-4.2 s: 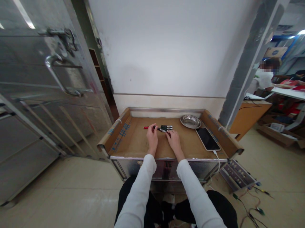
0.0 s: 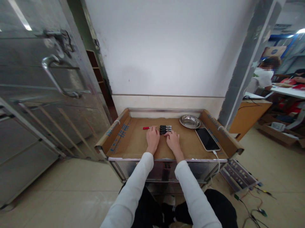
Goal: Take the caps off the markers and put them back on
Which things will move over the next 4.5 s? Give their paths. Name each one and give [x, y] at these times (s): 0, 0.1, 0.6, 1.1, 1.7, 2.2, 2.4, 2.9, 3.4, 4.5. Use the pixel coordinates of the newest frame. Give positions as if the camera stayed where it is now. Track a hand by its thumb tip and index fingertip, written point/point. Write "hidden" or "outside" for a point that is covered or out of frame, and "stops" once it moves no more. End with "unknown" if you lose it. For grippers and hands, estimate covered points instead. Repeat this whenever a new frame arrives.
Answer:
red-capped marker: [149, 128] [149, 128] [151, 131] [164, 128] [159, 130] [164, 136] [164, 134] [166, 135] stops
left hand: [156, 131]/[158, 128] [152, 130]/[153, 126] [149, 131]/[152, 131] [165, 131]/[165, 126] [153, 127]/[152, 125] [163, 138]/[163, 137] [162, 136]/[162, 135] [163, 137]/[165, 135] [165, 138]/[165, 139] [153, 131]/[155, 129]
right hand: [169, 136]/[165, 136] [169, 136]/[165, 136] [169, 133]/[167, 128] [166, 135]/[162, 130] [166, 133]/[163, 131] [167, 133]/[163, 131] [166, 135]/[162, 132] [169, 136]/[166, 135] [171, 138]/[168, 137] [177, 132]/[176, 129]

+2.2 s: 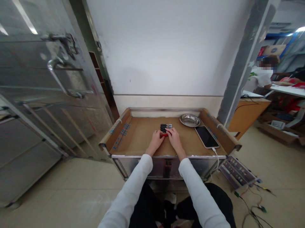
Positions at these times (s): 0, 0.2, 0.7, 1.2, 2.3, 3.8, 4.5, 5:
left hand: [163, 137]/[164, 136] [163, 135]/[163, 134] [163, 135]/[165, 134] [166, 137]/[166, 137] [154, 130]/[156, 128] [155, 130]/[157, 129] [155, 131]/[157, 130] [161, 133]/[164, 132]
right hand: [167, 132]/[164, 129] [166, 134]/[163, 130] [169, 134]/[166, 133] [171, 136]/[169, 136] [178, 131]/[176, 128] [177, 132]/[176, 129] [178, 132]/[176, 129] [172, 134]/[170, 134]

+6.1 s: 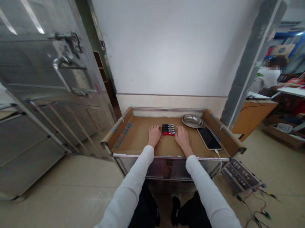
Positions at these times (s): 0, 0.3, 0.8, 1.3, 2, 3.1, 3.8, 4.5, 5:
red-capped marker: [169, 134] [169, 134] [169, 134] [169, 134] [169, 134] [169, 134] [171, 131] [166, 126] [157, 127]
left hand: [158, 130]/[160, 128] [159, 135]/[161, 134] [166, 129]/[165, 129] [167, 126]/[168, 123] [168, 126]/[168, 125] [168, 130]/[168, 130] [170, 132]/[170, 131] [165, 127]/[166, 125] [157, 127]/[159, 127]
right hand: [177, 133]/[176, 129] [173, 134]/[171, 135] [172, 136]/[171, 136] [174, 126]/[173, 126] [173, 126]/[171, 126] [173, 127]/[170, 127] [177, 126]/[174, 127] [172, 132]/[169, 121] [174, 133]/[171, 133]

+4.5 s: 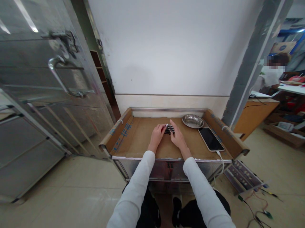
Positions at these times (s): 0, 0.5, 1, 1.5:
red-capped marker: [166, 127] [157, 128] stops
left hand: [166, 128]/[166, 126] [157, 128]/[159, 127] [165, 136]/[170, 135] [166, 134]/[170, 134]
right hand: [173, 132]/[169, 122] [174, 134]/[172, 134] stops

